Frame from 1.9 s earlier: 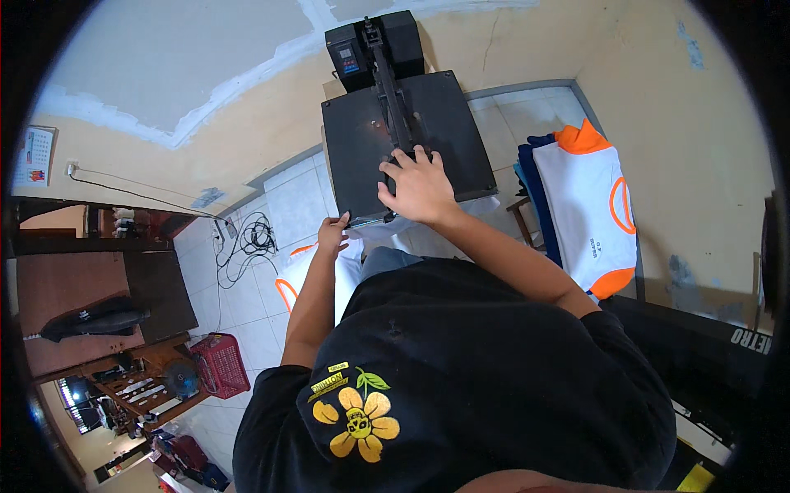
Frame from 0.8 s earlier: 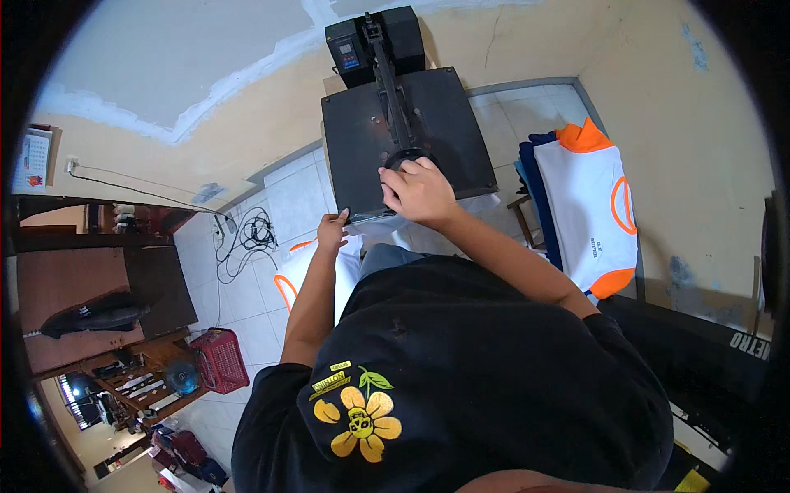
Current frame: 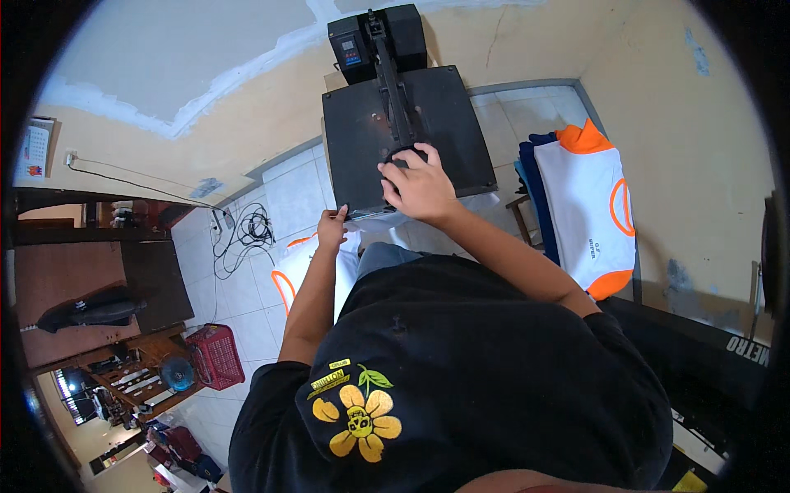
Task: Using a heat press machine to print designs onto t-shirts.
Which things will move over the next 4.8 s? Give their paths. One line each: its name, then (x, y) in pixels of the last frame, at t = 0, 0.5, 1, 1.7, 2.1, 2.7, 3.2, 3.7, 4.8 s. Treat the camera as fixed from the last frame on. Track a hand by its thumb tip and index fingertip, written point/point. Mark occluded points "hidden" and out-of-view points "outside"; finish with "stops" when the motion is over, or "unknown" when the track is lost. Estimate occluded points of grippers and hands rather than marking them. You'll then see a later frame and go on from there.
black heat press lid with handle: (405, 129) (406, 129) (407, 129) (408, 129) (406, 130) (406, 126) (399, 125) (398, 86) (312, 113)
left hand: (347, 205)/(338, 213) (346, 204)/(339, 213) (347, 205)/(340, 211) (347, 203)/(340, 211) (346, 204)/(338, 213) (347, 203)/(334, 209) (342, 196)/(328, 196) (311, 146)/(299, 144) (291, 174)/(277, 173)
right hand: (390, 185)/(387, 168) (391, 190)/(388, 179) (387, 183)/(386, 164) (384, 185)/(386, 166) (378, 193)/(375, 170) (370, 182)/(387, 154) (368, 146)/(381, 130) outside (345, 16)/(348, 13)

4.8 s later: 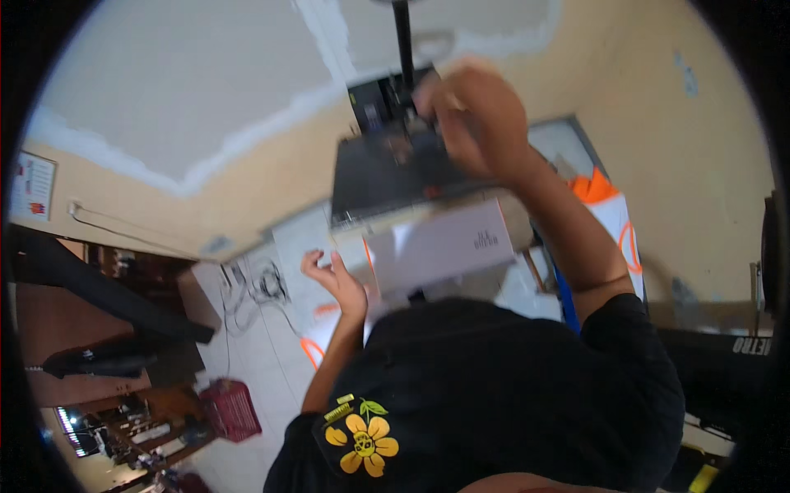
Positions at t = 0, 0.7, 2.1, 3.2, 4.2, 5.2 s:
white t-shirt with orange trim: (438, 249) (435, 235) (437, 245) (446, 239) (540, 311) (630, 292)
left hand: (334, 254)/(317, 252) (388, 279)/(373, 258) (399, 243)/(387, 223) (364, 287)/(380, 287) (428, 271)/(431, 274) (616, 174)/(610, 160)
right hand: (434, 116)/(433, 108) (492, 237)/(502, 213) (454, 227)/(464, 201) (506, 257)/(502, 256) (609, 316)/(608, 314) (678, 356)/(679, 362)

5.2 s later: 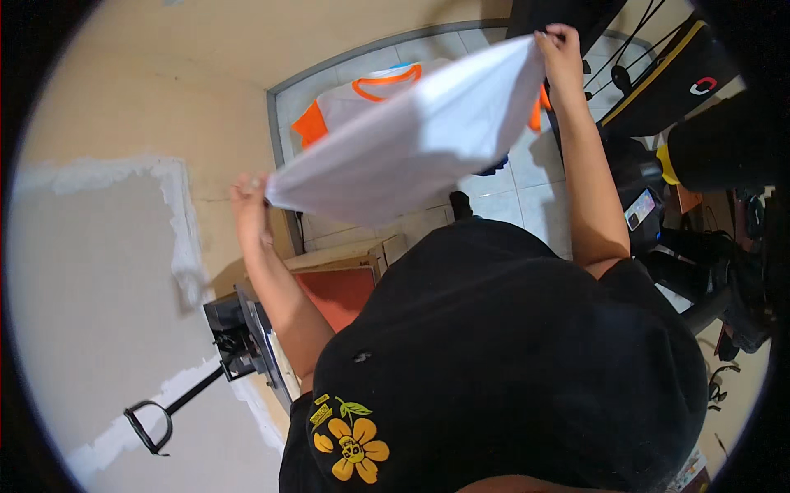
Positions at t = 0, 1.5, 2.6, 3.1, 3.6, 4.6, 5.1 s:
white t-shirt with orange trim: (413, 138) (358, 137) (359, 194) stops
white t-shirt with orange trim: (452, 388) (452, 388) (452, 388) (452, 388) (452, 388) (459, 380) (462, 407)
left hand: (258, 175)/(248, 176) (360, 228)/(351, 228) (489, 364)/(491, 366) (479, 376)/(480, 376) (483, 378)/(484, 377) (483, 392)/(486, 391) (475, 399)/(470, 404)
right hand: (533, 33)/(544, 28) (468, 139)/(466, 132) (408, 237)/(405, 230) (423, 267)/(419, 259) (430, 217)/(423, 208) (443, 230)/(431, 225) (441, 261)/(430, 258)

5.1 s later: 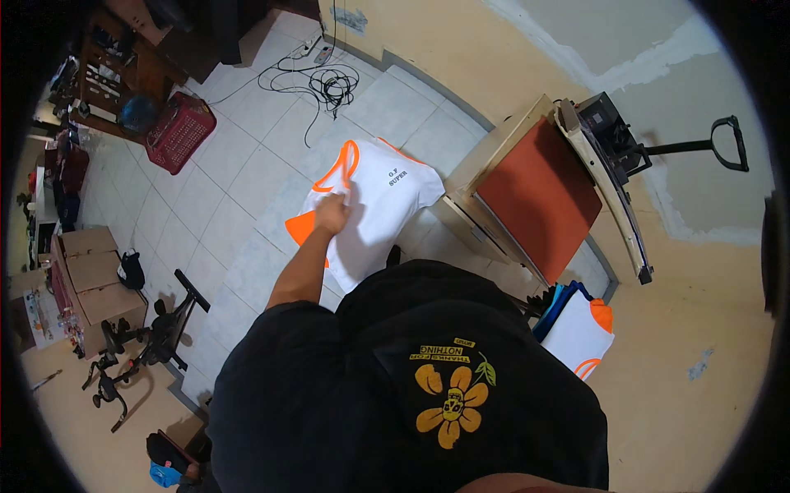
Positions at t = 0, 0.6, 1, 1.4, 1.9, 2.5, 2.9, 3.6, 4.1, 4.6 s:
white t-shirt with orange trim: (368, 203) (473, 238) (559, 280) (555, 275) (547, 234) (512, 224) (523, 226) (541, 227) stops
left hand: (349, 209)/(343, 195) (532, 340)/(532, 333) (524, 250)/(509, 238) (518, 217)/(511, 206) (524, 149)/(521, 146) (499, 129)/(504, 128) (488, 145)/(485, 132) (443, 174)/(440, 183) (440, 168)/(430, 157) (507, 185)/(514, 165)
right hand: (496, 316)/(500, 307) (504, 284)/(523, 238) (535, 312)/(550, 296) (568, 336)/(575, 328) (587, 279)/(591, 275) (579, 249)/(585, 244) (579, 256)/(584, 256) (549, 285)/(539, 281) (547, 291)/(545, 293) (523, 223)/(544, 217)

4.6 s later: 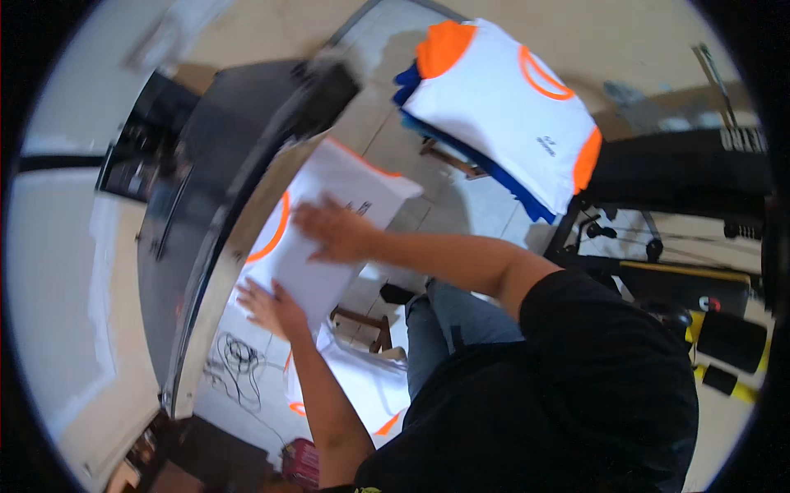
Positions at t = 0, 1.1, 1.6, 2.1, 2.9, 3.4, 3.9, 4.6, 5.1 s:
white t-shirt with orange trim: (318, 234) (320, 251) (307, 246) (318, 251) (310, 258) (310, 263) (311, 265) (310, 255) (311, 254)
left hand: (273, 282)/(245, 279) (278, 276)/(254, 276) (276, 273)/(249, 270) (279, 275)/(253, 276) (280, 265)/(249, 260) (252, 270)/(223, 267) (266, 283)/(238, 281) stops
right hand: (312, 260)/(296, 222) (333, 187)/(334, 150) (328, 200)/(315, 164) unknown

